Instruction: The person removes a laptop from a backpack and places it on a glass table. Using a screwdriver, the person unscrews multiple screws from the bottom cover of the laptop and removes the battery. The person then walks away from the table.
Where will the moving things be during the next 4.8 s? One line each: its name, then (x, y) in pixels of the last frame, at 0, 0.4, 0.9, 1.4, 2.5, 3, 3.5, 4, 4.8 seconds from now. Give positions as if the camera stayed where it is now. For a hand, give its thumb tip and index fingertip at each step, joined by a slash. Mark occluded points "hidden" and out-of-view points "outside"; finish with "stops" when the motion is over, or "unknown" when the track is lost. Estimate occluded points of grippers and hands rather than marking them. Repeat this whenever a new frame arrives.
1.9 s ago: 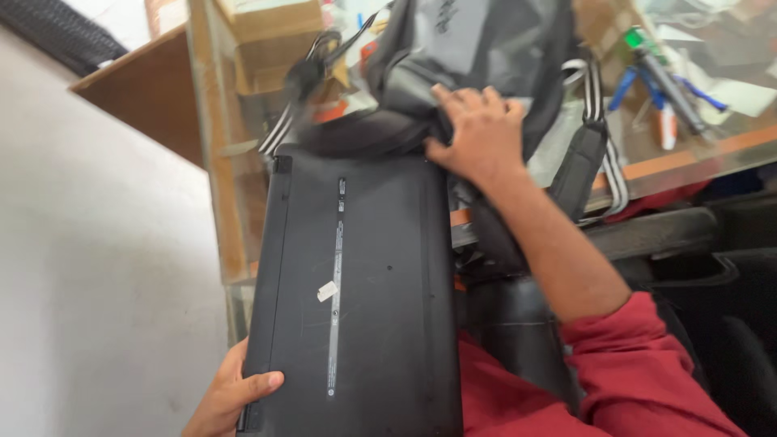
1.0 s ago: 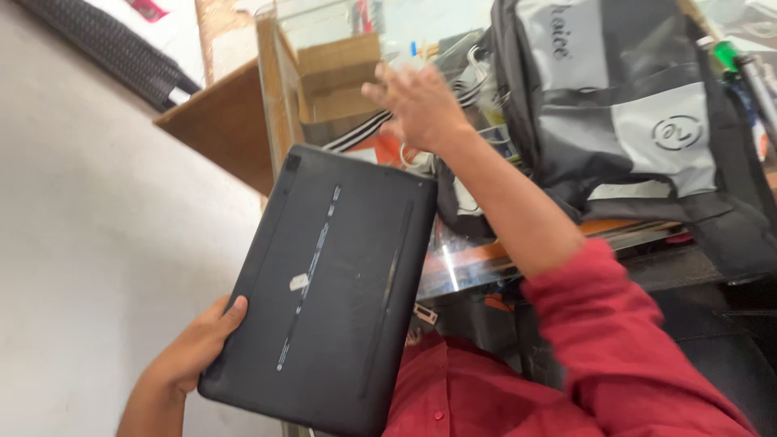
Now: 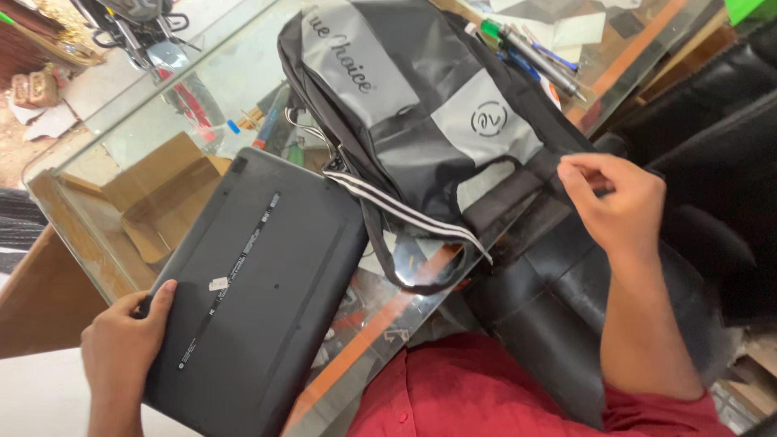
black laptop: (253, 289) (277, 296) (304, 284) (323, 295) (323, 295) (323, 295) (323, 295) (318, 301) (398, 219)
black and grey backpack: (419, 109) (413, 89) (431, 75) (418, 77) outside outside outside outside outside
long black laptop battery: (194, 243) (232, 211) (243, 207) hidden hidden hidden hidden hidden (321, 176)
left hand: (166, 286)/(148, 299) (197, 257)/(185, 267) (218, 249)/(200, 259) (336, 58)/(273, 66) outside outside (513, 110)/(533, 62) (306, 274)/(264, 240) (321, 286)/(260, 303)
right hand: (562, 167)/(568, 156) (477, 99)/(507, 41) (479, 105)/(506, 75) (471, 128)/(502, 64) outside unknown

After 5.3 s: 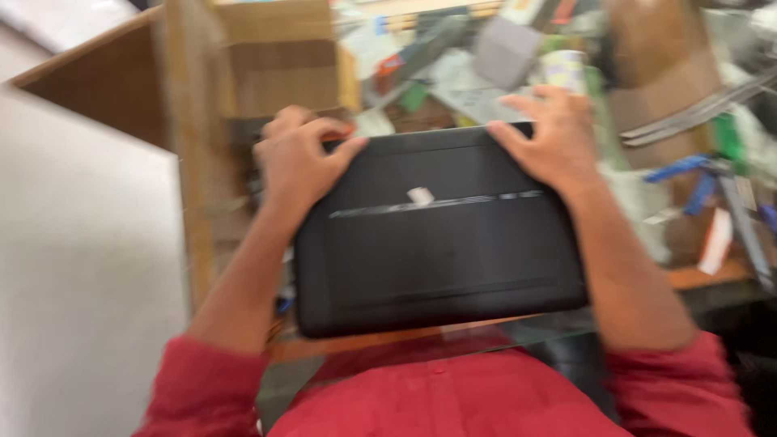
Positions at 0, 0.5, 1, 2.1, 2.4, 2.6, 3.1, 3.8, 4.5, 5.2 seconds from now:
black laptop: (437, 228) (435, 244) (434, 238) (426, 230) (426, 230) (426, 230) (426, 230) (422, 225) (422, 221) (388, 172)
long black laptop battery: (419, 141) (423, 140) (419, 136) (418, 99) (402, 91) (375, 75) (549, 49) (652, 141) stops
left hand: (360, 144)/(342, 134) (345, 158)/(336, 140) (343, 149)/(328, 138) (412, 108)/(391, 95) (387, 112)/(366, 85) (369, 93)/(345, 74) (438, 124)/(418, 54) (323, 175)/(286, 134) (325, 327)/(325, 251) (346, 150)/(296, 101)
right hand: (499, 127)/(514, 98) (515, 142)/(519, 111) (517, 133)/(515, 114) (516, 96)/(526, 80) (518, 94)/(535, 64) (498, 100)/(524, 60) (537, 76)/(558, 47) (527, 179)/(561, 153) (524, 166)/(540, 129) (533, 186)/(532, 186)

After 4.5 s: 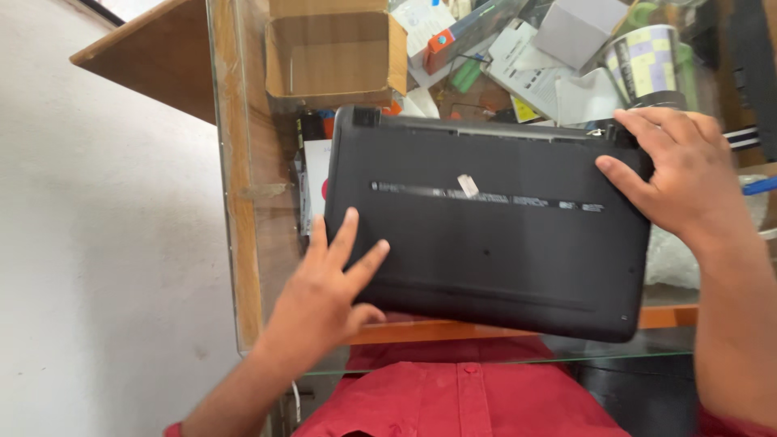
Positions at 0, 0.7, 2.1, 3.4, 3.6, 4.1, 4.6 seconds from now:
black laptop: (486, 221) (452, 166) (463, 180) (435, 174) stops
small blue screwdriver: outside outside outside (661, 298) (651, 292) (640, 282) (631, 298)
left hand: (378, 322)/(382, 247) (407, 140)/(357, 86) (478, 290)/(494, 208) (474, 277)/(493, 211) (540, 300)/(564, 222) (542, 293)/(569, 216) (543, 294)/(567, 217)
right hand: (608, 164)/(633, 121) (621, 191)/(619, 190) (655, 276)/(676, 267) (635, 290)/(692, 270) (625, 280)/(689, 266) (614, 266)/(669, 252) (610, 280)/(660, 272)

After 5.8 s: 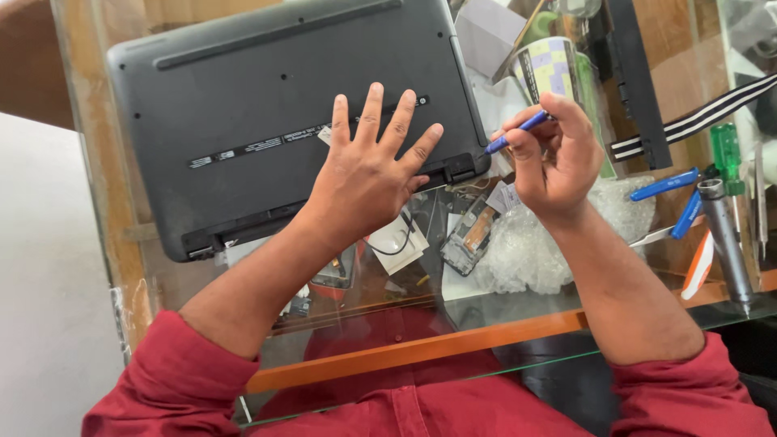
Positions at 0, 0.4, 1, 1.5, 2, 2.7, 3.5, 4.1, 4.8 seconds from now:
small blue screwdriver: (518, 130) (503, 139) (496, 143) (499, 163) (501, 145) (483, 167) (480, 181) (481, 182) (482, 174)
left hand: (424, 182)/(438, 129) (421, 184)/(440, 135) (418, 186)/(439, 140) (410, 190)/(437, 152) (466, 132)/(486, 115) (455, 168)/(466, 137) (450, 209)/(457, 183) stops
right hand: (512, 133)/(541, 93) (498, 143)/(525, 109) (473, 147)/(512, 119) (468, 157)/(496, 138) (495, 143)/(512, 121) (483, 162)/(482, 139) (473, 188)/(484, 175) (476, 179)/(485, 170) (484, 181)/(493, 155)

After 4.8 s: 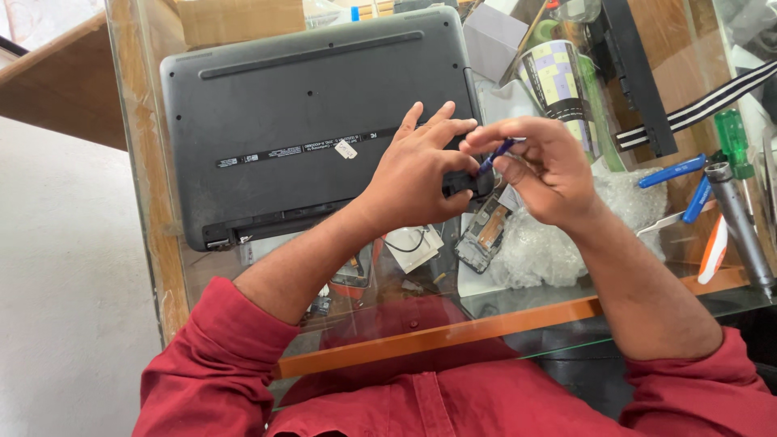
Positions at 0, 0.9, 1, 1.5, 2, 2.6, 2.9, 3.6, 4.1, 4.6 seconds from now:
small blue screwdriver: (495, 154) (488, 162) (495, 156) (509, 152) (543, 124) (543, 117) (533, 119) (521, 39) (486, 17) (484, 7)
left hand: (463, 197)/(470, 177) (466, 196)/(469, 176) (465, 198)/(464, 181) (459, 191)/(465, 186) (473, 178)/(461, 168) (461, 184)/(463, 178) (464, 177)/(460, 170) (392, 17)/(382, 59) (448, 64)/(457, 57) (447, 58)/(456, 50)
right hand: (498, 167)/(505, 138) (491, 169)/(487, 145) (496, 163)/(497, 130) (507, 161)/(518, 124) (539, 130)/(574, 90) (536, 127)/(563, 86) (532, 129)/(553, 89) (509, 44)/outside (475, 21)/outside (460, 24)/outside

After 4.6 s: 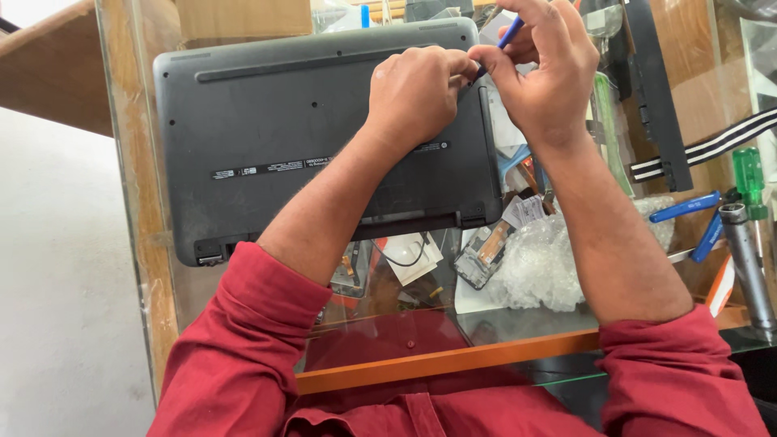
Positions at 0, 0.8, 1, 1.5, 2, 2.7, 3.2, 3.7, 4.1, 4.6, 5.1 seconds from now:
small blue screwdriver: (507, 34) (512, 31) (500, 42) (501, 37) (495, 46) (493, 47) (496, 50) (499, 46) (498, 52) (525, 45) (568, 28)
left hand: (462, 79)/(472, 70) (472, 87)/(471, 70) (488, 81)/(473, 66) (484, 81)/(473, 72) (482, 85)/(472, 71) (478, 86)/(472, 69) (478, 87)/(467, 72) (482, 93)/(469, 74) (486, 109)/(465, 72) (474, 90)/(467, 77) (465, 73)/(465, 71)
right hand: (480, 48)/(506, 5) (472, 54)/(511, 4) (478, 52)/(496, 22) (505, 40)/outside (491, 42)/(529, 4) (483, 48)/(512, 9) (493, 54)/(506, 15) (503, 46)/(532, 1) (501, 46)/outside (529, 49)/outside (581, 21)/outside

